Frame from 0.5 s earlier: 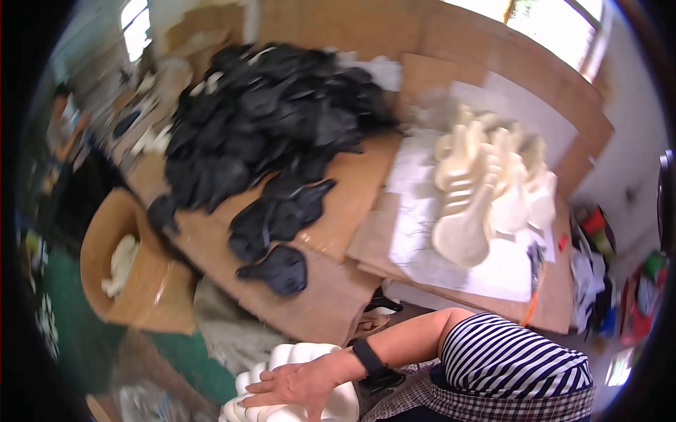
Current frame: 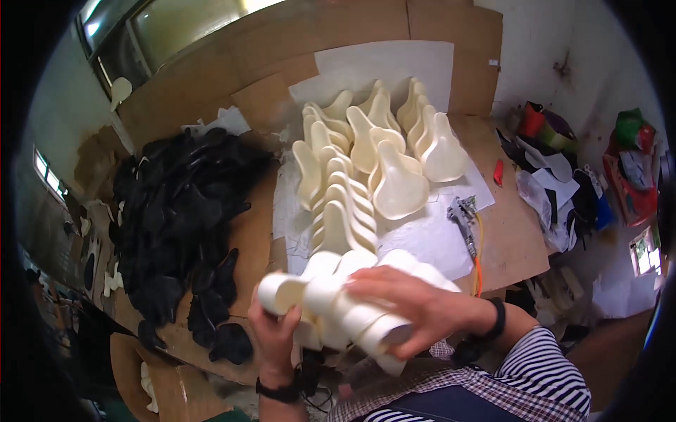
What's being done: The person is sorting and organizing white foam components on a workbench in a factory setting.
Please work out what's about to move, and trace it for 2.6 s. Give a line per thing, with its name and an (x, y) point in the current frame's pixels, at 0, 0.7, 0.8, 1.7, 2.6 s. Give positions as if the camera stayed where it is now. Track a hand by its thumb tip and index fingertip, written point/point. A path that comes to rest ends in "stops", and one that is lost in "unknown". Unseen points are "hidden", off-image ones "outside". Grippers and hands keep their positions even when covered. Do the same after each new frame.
stack of white foam saddles: (364, 304) (460, 203) (460, 203) (460, 203) hidden
white foam saddle: (301, 295) (387, 170) (416, 156) (469, 177) hidden
metal spray gun with orange hose: (463, 217) (463, 217) (463, 217) (521, 240) hidden
left hand: (299, 307)/(282, 280) (341, 132)/(344, 127) (377, 117)/(377, 113) (462, 154)/(460, 148) outside
right hand: (390, 349)/(348, 284) (438, 216)/(447, 197) (451, 232)/(458, 212) (494, 242)/(494, 227) outside

